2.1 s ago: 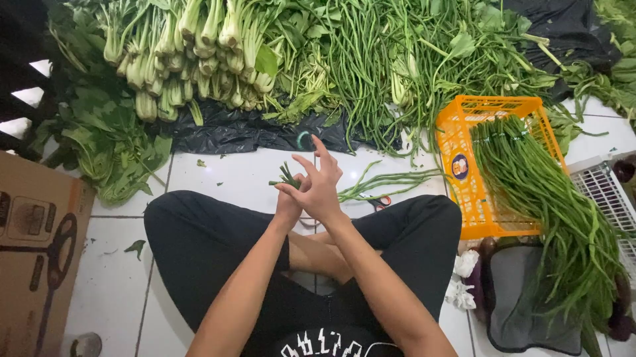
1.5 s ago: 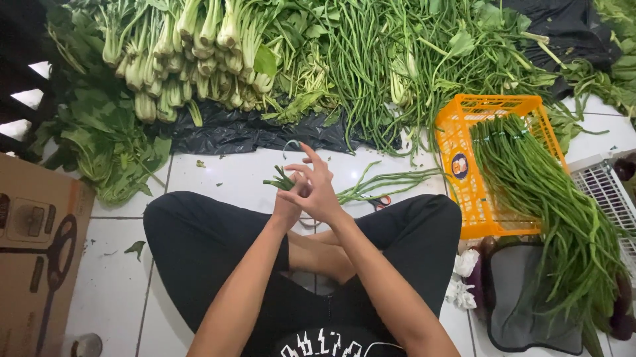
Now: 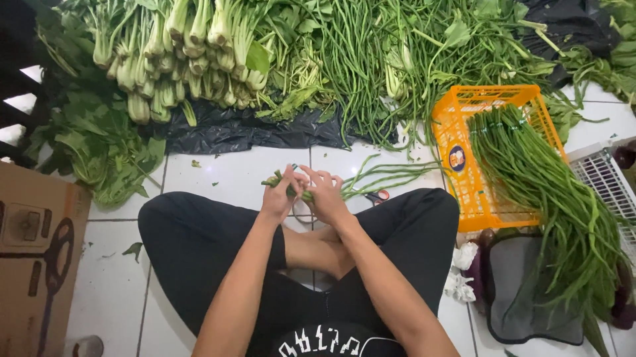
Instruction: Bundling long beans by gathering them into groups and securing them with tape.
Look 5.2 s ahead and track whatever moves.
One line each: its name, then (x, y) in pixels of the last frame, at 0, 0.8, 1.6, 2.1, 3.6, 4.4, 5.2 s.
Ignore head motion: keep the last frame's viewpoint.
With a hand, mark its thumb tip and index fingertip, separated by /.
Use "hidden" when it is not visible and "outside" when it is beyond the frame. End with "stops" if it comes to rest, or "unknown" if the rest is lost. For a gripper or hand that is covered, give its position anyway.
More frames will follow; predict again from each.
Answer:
taped bundle of long beans: (343, 193) (345, 197) (321, 197) (343, 196) stops
strip of green tape: (295, 168) (302, 179) (311, 177) (291, 176) (295, 188) (294, 179) hidden
left hand: (287, 165)/(293, 191) (289, 166)/(304, 179) (256, 159)/(281, 174) (258, 162)/(283, 175) (282, 164)/(298, 184) (280, 161)/(298, 183) (310, 180)/(300, 185)
right hand: (303, 198)/(304, 194) (301, 202)/(302, 191) (311, 177)/(314, 163) (288, 182)/(292, 158) (280, 198)/(290, 160) (290, 197)/(300, 195) (300, 191)/(303, 193)

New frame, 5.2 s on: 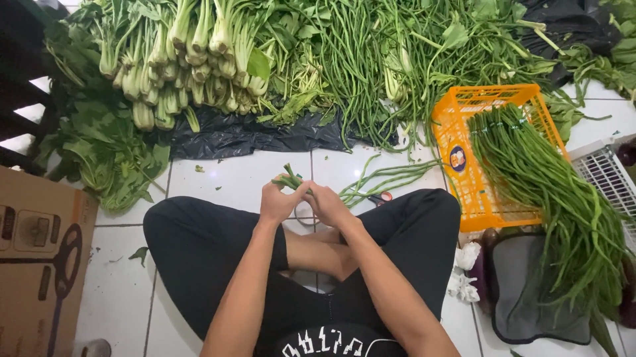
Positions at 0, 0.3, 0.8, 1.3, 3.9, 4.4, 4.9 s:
taped bundle of long beans: (344, 198) (346, 197) (351, 197) (352, 196) (476, 130) (612, 168) (587, 178)
strip of green tape: hidden hidden (315, 182) (314, 180) (511, 117) (517, 117) (520, 116)
right hand: (301, 194)/(304, 196) (303, 192)/(310, 195) (308, 186)/(318, 191) (310, 185)/(317, 190) (491, 126)/(489, 101) outside unknown

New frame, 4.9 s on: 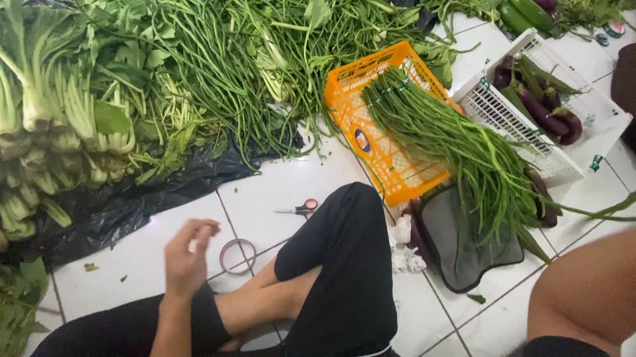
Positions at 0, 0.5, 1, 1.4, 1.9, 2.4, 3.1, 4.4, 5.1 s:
taped bundle of long beans: (450, 136) (448, 132) (427, 142) (419, 141) (419, 141) hidden hidden hidden hidden
strip of green tape: (376, 92) (386, 81) (371, 96) hidden hidden hidden hidden hidden hidden
roll of tape: (237, 256) (233, 264) (231, 265) (218, 255) (187, 256) (174, 266) stops
loose bunch of long beans: hidden hidden hidden hidden hidden (203, 84) (196, 83) (188, 86) (159, 247)
left hand: (207, 232)/(216, 229) (236, 259)/(235, 252) (239, 260)/(233, 254) (221, 268)/(226, 259) (193, 270)/(190, 258) (200, 247)/(193, 249) (201, 234)/(199, 232) (197, 221)/(200, 224) (128, 221)/(144, 209)

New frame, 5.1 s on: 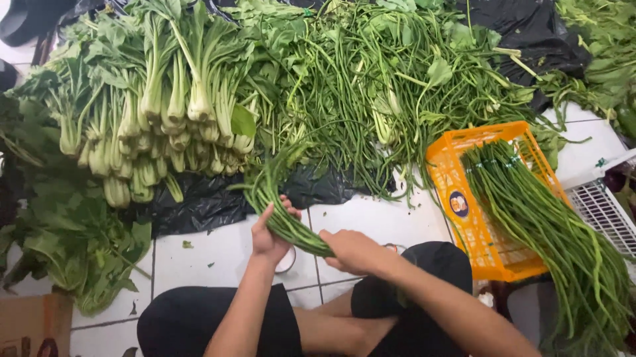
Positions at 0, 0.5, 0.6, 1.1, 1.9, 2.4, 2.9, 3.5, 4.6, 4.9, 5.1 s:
loose bunch of long beans: (306, 238) (327, 222) (324, 220) (316, 221) (336, 231) (336, 231) (336, 231) (336, 231) (329, 240) (326, 243) (323, 236)
single long bean: hidden hidden hidden (213, 193) (180, 218) (176, 228) hidden hidden hidden hidden hidden
left hand: (269, 204)/(280, 197) (259, 207)/(256, 202) (251, 207)/(251, 203) (220, 206)/(224, 203) (201, 222)/(203, 217) (144, 228)/(161, 222) (289, 245)/(287, 245) (284, 278)/(282, 274) (302, 228)/(292, 224) (298, 227)/(296, 229) (305, 232)/(298, 230)
right hand: (330, 259)/(328, 242) (391, 220)/(385, 214) (392, 218)/(389, 212) (378, 218)/(379, 217) (272, 268)/(267, 219) (303, 250)/(295, 243) (384, 222)/(382, 215) (324, 233)/(319, 220) (322, 230)/(322, 222) (321, 228)/(322, 219) (326, 219)/(328, 200)

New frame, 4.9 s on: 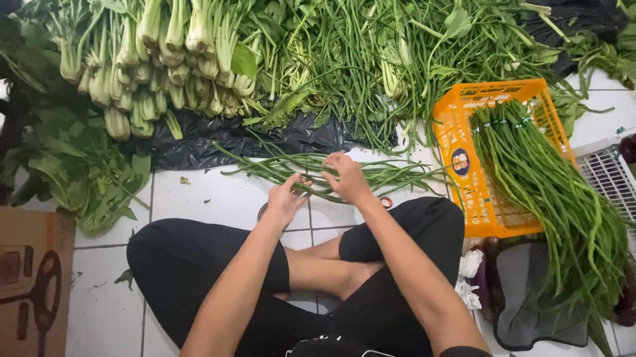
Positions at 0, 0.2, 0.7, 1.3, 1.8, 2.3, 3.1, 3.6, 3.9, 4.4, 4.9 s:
loose bunch of long beans: (323, 176) (321, 174) (314, 170) (312, 172) (313, 171) (312, 166) (316, 173) (320, 173) (323, 173) (313, 179) (323, 189)
left hand: (299, 174)/(296, 178) (305, 181)/(299, 180) (298, 177)/(293, 157) (287, 175)/(281, 145) (279, 165)/(282, 169) (282, 166)/(282, 148) (270, 154)/(283, 161) (237, 153)/(249, 154) (222, 155)/(234, 155) (249, 137)/(266, 139) (275, 164)/(291, 163)
right hand: (321, 176)/(323, 168) (327, 171)/(332, 154) (314, 179)/(316, 170) (315, 180)/(317, 178) (325, 164)/(325, 155) (320, 160)/(318, 150) (298, 193)/(303, 170) (363, 175)/(355, 165) (389, 167)/(388, 160) (315, 178)/(317, 166) (351, 194)/(353, 175)

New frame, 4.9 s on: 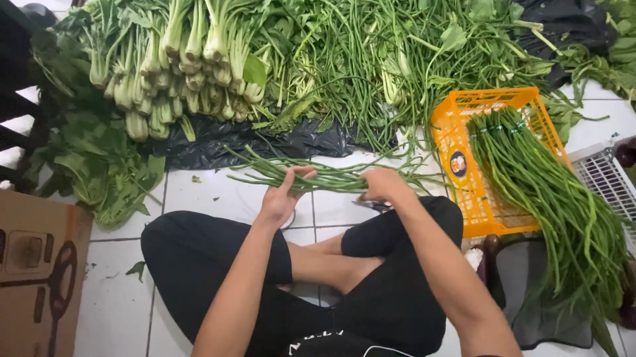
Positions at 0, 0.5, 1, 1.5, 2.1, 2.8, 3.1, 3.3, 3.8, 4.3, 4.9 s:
loose bunch of long beans: (331, 181) (315, 200) (318, 202) (319, 201) (328, 193) (312, 201) (309, 202) (309, 204) (304, 203) (303, 215) (324, 181)
left hand: (287, 169)/(301, 168) (290, 176)/(301, 168) (284, 179)/(291, 163) (302, 196)/(303, 175) (270, 180)/(261, 171) (277, 183)/(286, 173) (278, 183)/(285, 172) (284, 186)/(288, 172) (277, 183)/(282, 170) (267, 176)/(272, 192) (220, 166)/(238, 185)
right hand: (357, 201)/(360, 184) (310, 207)/(309, 203) (310, 210)/(310, 204) (309, 207)/(310, 200) (315, 200)/(320, 194) (306, 206)/(308, 200) (305, 208)/(306, 201) (304, 209)/(305, 201) (305, 205)/(301, 197) (301, 230)/(301, 213) (391, 178)/(381, 166)

